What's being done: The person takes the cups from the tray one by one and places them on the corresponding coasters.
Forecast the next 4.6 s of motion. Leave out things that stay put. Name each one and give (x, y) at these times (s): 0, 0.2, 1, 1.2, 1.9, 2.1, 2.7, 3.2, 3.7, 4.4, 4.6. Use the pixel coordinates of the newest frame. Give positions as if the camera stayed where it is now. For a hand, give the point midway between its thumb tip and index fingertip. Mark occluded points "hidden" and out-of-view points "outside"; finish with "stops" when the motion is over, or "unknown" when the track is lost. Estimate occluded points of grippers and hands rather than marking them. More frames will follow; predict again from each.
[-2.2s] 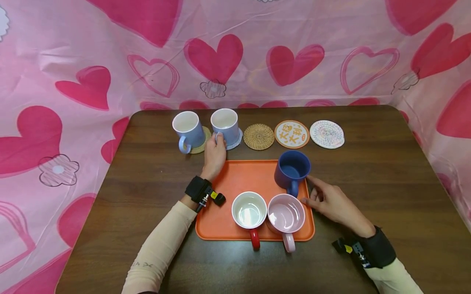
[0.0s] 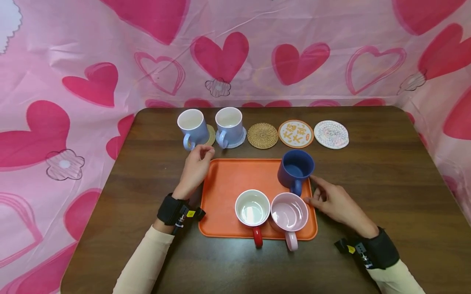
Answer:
left hand: (209, 150) (208, 155) (212, 162) stops

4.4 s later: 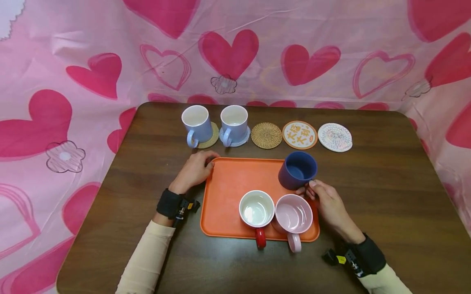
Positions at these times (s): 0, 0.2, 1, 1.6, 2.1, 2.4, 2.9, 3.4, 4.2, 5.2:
dark blue mug: (298, 171) (297, 171) (295, 159) (292, 146) (284, 127) (282, 122) (276, 116) (271, 121) (266, 125) (267, 125)
right hand: (308, 189) (308, 190) (305, 179) (303, 165) (294, 145) (291, 138) (283, 130) (276, 133) (270, 136) (291, 153)

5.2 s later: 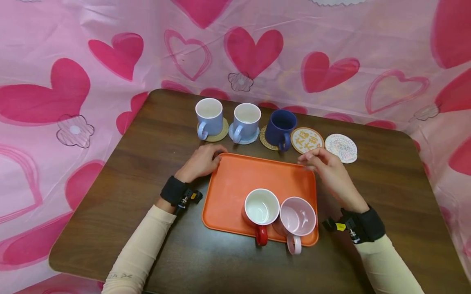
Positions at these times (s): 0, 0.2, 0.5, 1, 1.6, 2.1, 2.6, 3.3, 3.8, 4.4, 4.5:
pink mug: (296, 219) (296, 219) (296, 219) (295, 218) (296, 211) (295, 208) (300, 204) (321, 170) (342, 140) (333, 126) (330, 125)
right hand: (301, 157) (300, 178) (300, 206) (293, 246) (299, 239) (306, 235) (312, 229) (338, 200) (355, 169) (343, 148) (340, 146)

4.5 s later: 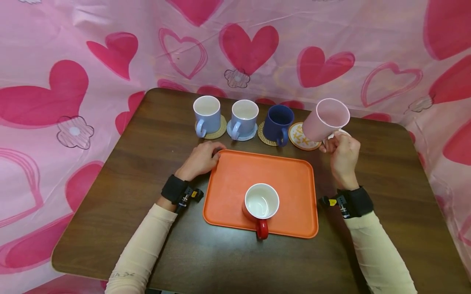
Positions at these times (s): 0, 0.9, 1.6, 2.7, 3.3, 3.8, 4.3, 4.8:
pink mug: (326, 120) (317, 122) (311, 125) stops
right hand: (336, 140) (327, 135) (322, 137) (322, 139) (331, 130) (329, 138) (276, 215) (261, 238)

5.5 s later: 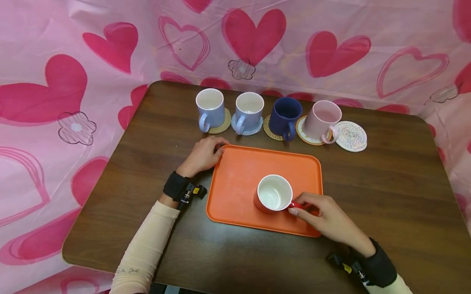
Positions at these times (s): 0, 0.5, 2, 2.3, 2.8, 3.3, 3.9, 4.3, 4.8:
red mug with white inside: (273, 194) (273, 194) (274, 194) (274, 194) (275, 192) (284, 186) (295, 174) (310, 163) (329, 153)
right hand: (289, 215) (288, 210) (292, 210) (291, 210) (293, 208) (300, 201) (312, 191) (338, 187) (356, 179)

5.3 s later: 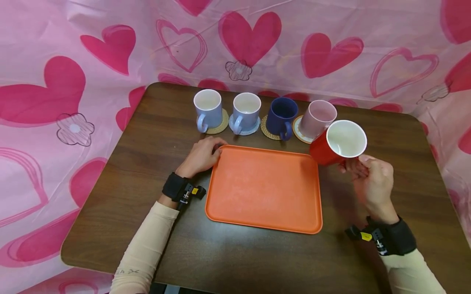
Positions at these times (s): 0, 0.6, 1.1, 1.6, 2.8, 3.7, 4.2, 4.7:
red mug with white inside: (339, 143) (360, 129) (371, 120) (374, 113) (368, 116) (362, 121) (361, 123) (359, 125)
right hand: (363, 167) (384, 152) (392, 140) (391, 134) (379, 133) (371, 135) stops

